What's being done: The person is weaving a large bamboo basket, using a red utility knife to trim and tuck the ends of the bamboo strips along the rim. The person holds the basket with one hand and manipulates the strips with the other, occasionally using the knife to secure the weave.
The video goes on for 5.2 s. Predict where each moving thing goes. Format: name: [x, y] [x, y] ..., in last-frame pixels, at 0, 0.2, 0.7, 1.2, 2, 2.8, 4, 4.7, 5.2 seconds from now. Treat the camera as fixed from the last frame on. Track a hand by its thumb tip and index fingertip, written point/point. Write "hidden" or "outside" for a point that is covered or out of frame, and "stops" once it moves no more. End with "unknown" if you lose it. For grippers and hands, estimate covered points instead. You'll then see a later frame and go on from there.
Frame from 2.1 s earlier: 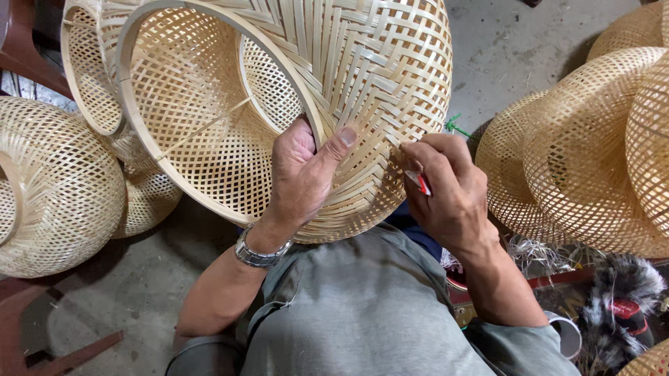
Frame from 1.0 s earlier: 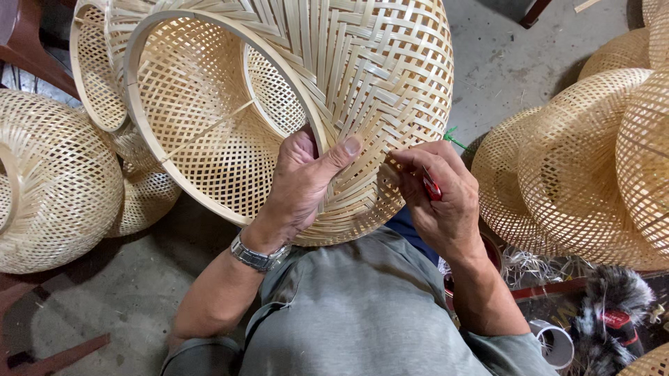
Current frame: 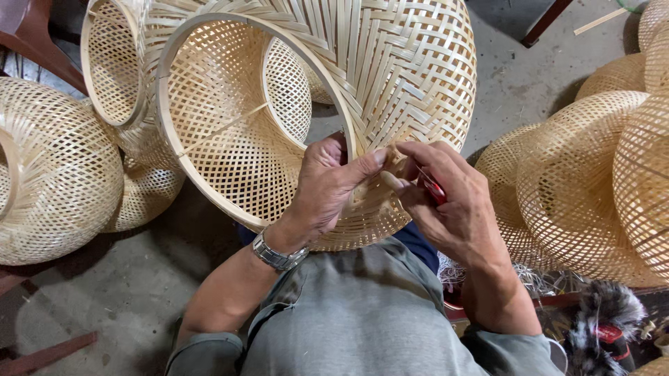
large woven bamboo basket: [314, 113] [319, 107] [350, 89] [364, 98] [349, 103] [351, 105] [342, 107] [339, 105] [335, 108]
knife with red wrap and long handle: [435, 191] [436, 191] [478, 177] [491, 205] [442, 197] [467, 201] [517, 165] [531, 152] [538, 156]
left hand: [378, 155]/[389, 150] [378, 146]/[388, 141] [393, 112]/[401, 106] [396, 116]/[398, 102] [389, 128]/[381, 98] [388, 141]/[384, 110] [402, 142]/[401, 132] [403, 141]/[406, 127] [408, 143]/[407, 129]
right hand: [396, 184]/[399, 147] [399, 179]/[400, 149] [439, 153]/[468, 127] [461, 176]/[485, 156] [429, 175]/[438, 157] [430, 184]/[444, 164] [445, 173]/[453, 113] [435, 157]/[443, 104] [441, 156]/[456, 121]

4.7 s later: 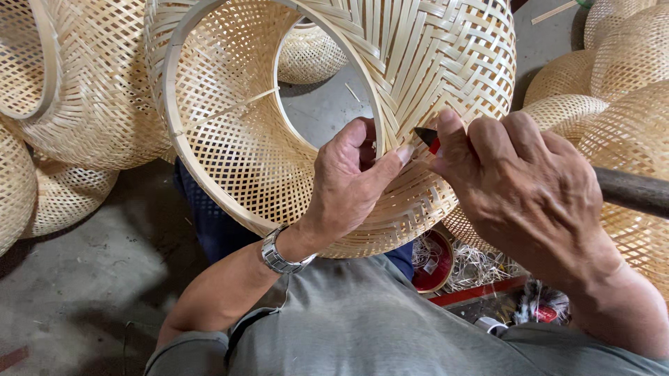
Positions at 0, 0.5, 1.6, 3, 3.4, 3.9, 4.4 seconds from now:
knife with red wrap and long handle: [538, 172] [538, 174] [546, 162] [511, 211] [511, 202] [517, 203] [510, 234]
right hand: [437, 168]/[451, 114] [441, 167]/[456, 130] [445, 157]/[454, 136] [437, 163]/[438, 124] [446, 186]/[434, 136] [439, 179]/[430, 136] [438, 173]/[436, 135]

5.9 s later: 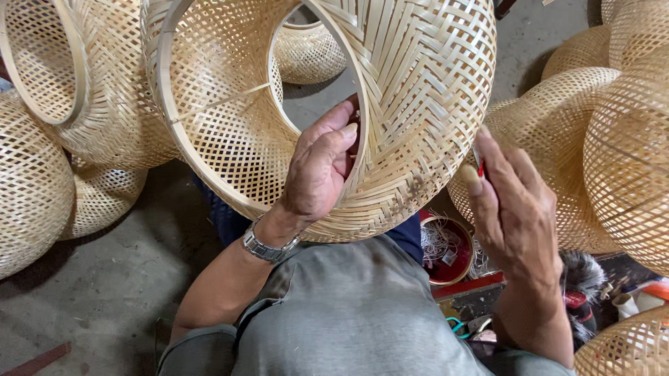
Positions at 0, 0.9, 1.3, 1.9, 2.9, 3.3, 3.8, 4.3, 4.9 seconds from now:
large woven bamboo basket: [324, 94] [322, 97] [314, 98] [317, 98] [323, 93] [324, 93] [329, 97] [328, 100] [338, 105]
knife with red wrap and long handle: [482, 172] [518, 186] [526, 185] [523, 180] [545, 169] [503, 212] [471, 205] [475, 175] [474, 177]
left hand: [347, 131]/[377, 96] [388, 150]/[385, 105] [386, 150]/[384, 112] [388, 151]/[384, 106] [384, 145]/[380, 94] [386, 143]/[385, 96] [386, 135]/[392, 123] [396, 132]/[391, 117] [396, 125]/[400, 122]
right hand: [470, 171]/[482, 131] [424, 177]/[432, 121] [440, 160]/[431, 116] [419, 172]/[420, 128] [425, 153]/[429, 133] [428, 171]/[424, 132] [415, 190]/[428, 152] [438, 157]/[481, 115] [437, 155]/[476, 120]

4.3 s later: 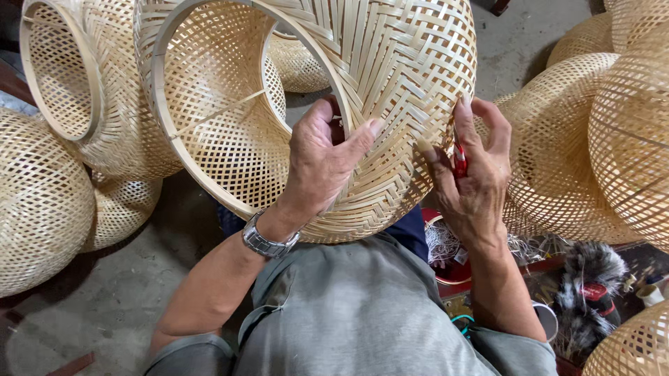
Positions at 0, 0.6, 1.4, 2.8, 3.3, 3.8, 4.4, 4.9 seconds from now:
large woven bamboo basket: [308, 99] [317, 103] [318, 98] [223, 89] [242, 91] [256, 93] [258, 96] [242, 99]
knife with red wrap and long handle: [460, 162] [459, 164] [476, 164] [375, 159] [421, 144] [421, 149] [425, 166] [398, 179]
left hand: [376, 125]/[370, 110] [374, 118]/[378, 114] [375, 109]/[370, 115] [314, 129]/[302, 110] [290, 119]/[298, 111] [258, 87]/[233, 134] [298, 95]/[295, 98] [303, 115]/[292, 133]
right hand: [423, 148]/[460, 102] [421, 146]/[455, 107] [449, 146]/[485, 104] [357, 142]/[354, 125] [381, 135]/[424, 81] [381, 147]/[417, 86] [398, 146]/[415, 118] [374, 164]/[378, 135]

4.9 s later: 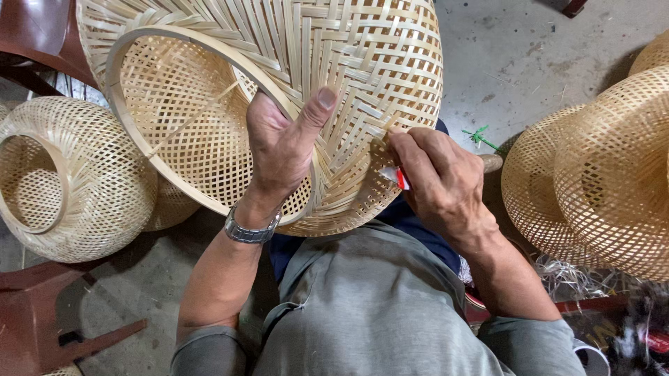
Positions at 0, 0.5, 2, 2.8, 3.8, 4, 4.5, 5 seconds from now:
large woven bamboo basket: [267, 94] [261, 92] [179, 63] [199, 64] [217, 67] [224, 77] [225, 98] [197, 108]
knife with red wrap and long handle: [418, 175] [409, 176] [426, 197] [425, 197] [420, 183] [419, 179] [415, 152] [421, 161]
left hand: [320, 108]/[313, 127] [336, 118]/[329, 86] [351, 108]/[342, 87] [351, 110]/[345, 91] [350, 92]/[328, 70] [318, 89]/[283, 55] [273, 113]/[221, 75] [274, 141]/[218, 108]
right hand: [395, 160]/[398, 130] [385, 158]/[390, 133] [419, 164]/[412, 166] [421, 166]/[409, 166] [413, 146]/[400, 143] [416, 138]/[398, 137] [406, 154]/[405, 123] [365, 163]/[365, 110]

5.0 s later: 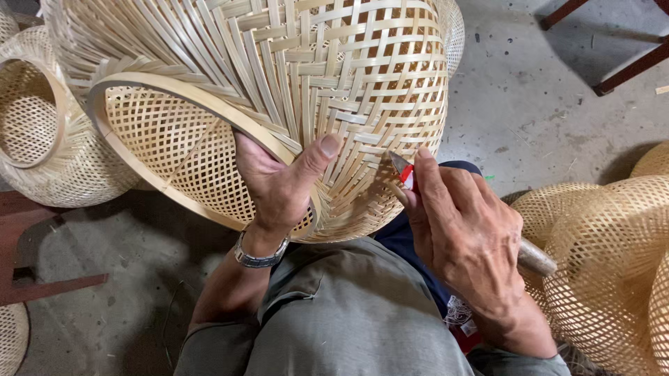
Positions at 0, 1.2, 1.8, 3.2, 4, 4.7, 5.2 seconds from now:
large woven bamboo basket: [256, 94] [234, 85] [229, 84] stops
knife with red wrap and long handle: [465, 212] [463, 213] [466, 217] [418, 165] [444, 161] [465, 201] [475, 206]
left hand: [325, 150]/[274, 98] [325, 148]/[326, 134] [325, 144]/[324, 134] [330, 155]/[331, 140] [320, 143]/[315, 147] [326, 146]/[325, 148] [331, 146]/[330, 139]
right hand: [405, 195]/[425, 145] [396, 185]/[421, 136] [405, 190]/[429, 147] [373, 162]/[382, 134] [446, 160]/[443, 112] [397, 178]/[415, 136] [396, 179]/[413, 137]

